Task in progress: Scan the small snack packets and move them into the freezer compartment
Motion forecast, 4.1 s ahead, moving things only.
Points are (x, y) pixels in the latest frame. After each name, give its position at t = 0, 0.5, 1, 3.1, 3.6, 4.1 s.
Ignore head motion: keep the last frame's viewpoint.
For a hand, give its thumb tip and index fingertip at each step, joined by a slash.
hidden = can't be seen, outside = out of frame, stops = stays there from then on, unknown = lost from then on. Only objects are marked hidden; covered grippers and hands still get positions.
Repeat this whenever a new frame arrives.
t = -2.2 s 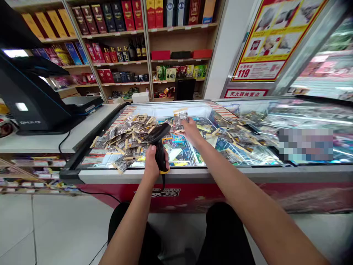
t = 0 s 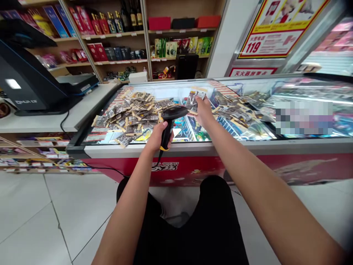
black and yellow barcode scanner: (169, 124) (172, 124) (170, 123) (163, 122) (167, 123) (161, 121)
left hand: (167, 120)/(175, 127) (171, 120)/(177, 128) (167, 120)/(174, 127) (160, 118)/(169, 123) (163, 119)/(173, 126) (158, 117)/(168, 122)
right hand: (195, 94)/(193, 92) (201, 94)/(197, 90) (188, 105)/(190, 95) (200, 104)/(198, 108) unknown

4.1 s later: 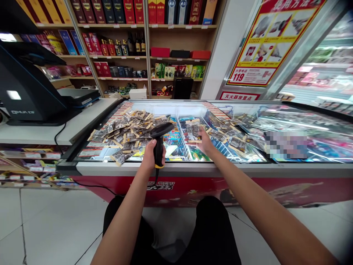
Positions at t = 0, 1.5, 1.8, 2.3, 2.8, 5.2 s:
black and yellow barcode scanner: (159, 141) (156, 139) (160, 140) (169, 145) (167, 143) (165, 142)
small brown snack packet: hidden hidden (199, 121) (194, 123) (189, 125) hidden
left hand: (156, 138)/(166, 141) (153, 138)/(162, 143) (157, 139)/(166, 142) (168, 141)/(173, 149) (166, 141)/(171, 147) (163, 139)/(170, 146)

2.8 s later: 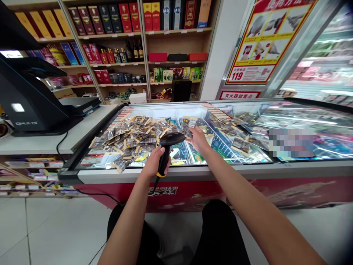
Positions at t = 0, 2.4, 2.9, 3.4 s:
black and yellow barcode scanner: (167, 148) (165, 147) (169, 149) (157, 143)
left hand: (165, 146)/(172, 151) (163, 144)/(170, 150) (168, 145)/(173, 154) (155, 142)/(164, 146)
right hand: (186, 127)/(186, 126) (184, 119)/(186, 121) (185, 123)/(185, 125) (180, 125)/(181, 123)

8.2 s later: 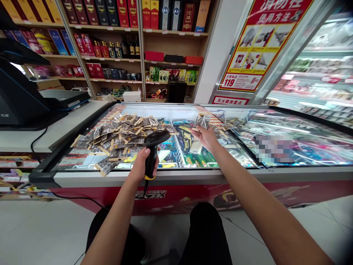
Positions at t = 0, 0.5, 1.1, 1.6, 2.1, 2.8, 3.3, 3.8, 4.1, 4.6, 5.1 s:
black and yellow barcode scanner: (153, 149) (156, 149) (156, 150) (147, 147) (147, 146) (149, 146) (149, 147) (160, 153) (162, 154) (162, 154) (151, 148)
small brown snack packet: (201, 123) (179, 122) (179, 124) (177, 121) (171, 128) hidden hidden hidden hidden hidden hidden
small brown snack packet: hidden hidden hidden hidden hidden hidden (201, 130) (184, 130) (183, 131) (183, 133) (182, 134)
left hand: (150, 147)/(157, 152) (153, 149)/(161, 153) (152, 149)/(161, 155) (143, 146)/(154, 149) (144, 146)/(155, 149) (144, 147)/(155, 151) (146, 147)/(156, 150) (156, 150)/(164, 157) (158, 151)/(165, 159) (159, 152)/(163, 160) (148, 146)/(158, 151)
right hand: (194, 126)/(199, 123) (186, 118)/(172, 119) (183, 121)/(174, 123) (179, 124)/(180, 122) (172, 128)/(172, 126) (211, 134)/(224, 133) (198, 124)/(201, 122) (186, 120)/(184, 117) (185, 121)/(182, 118) (185, 121)/(185, 121) (183, 123)/(185, 125)

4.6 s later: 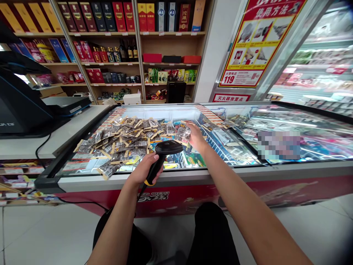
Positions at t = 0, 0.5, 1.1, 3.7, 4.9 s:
black and yellow barcode scanner: (163, 156) (151, 150) (150, 149) stops
small brown snack packet: (183, 133) (182, 135) (175, 128) hidden hidden
left hand: (159, 154)/(164, 162) (148, 149)/(158, 153) (147, 148)/(157, 152) (142, 148)/(155, 150) (143, 149)/(155, 151)

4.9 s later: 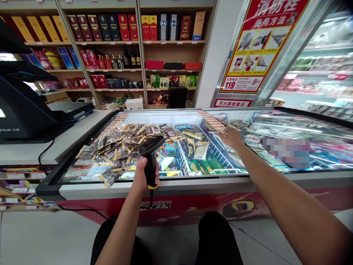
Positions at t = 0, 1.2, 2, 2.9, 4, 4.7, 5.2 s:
black and yellow barcode scanner: (150, 156) (151, 156) (151, 156) (148, 154) (169, 155) (169, 155) (176, 152)
small brown snack packet: hidden hidden (171, 133) (162, 134) hidden hidden hidden
left hand: (145, 157)/(157, 158) (146, 157)/(157, 159) (146, 157)/(156, 157) (141, 154)/(152, 155) (165, 161)/(149, 141) (135, 164)/(132, 149) (135, 164)/(141, 168)

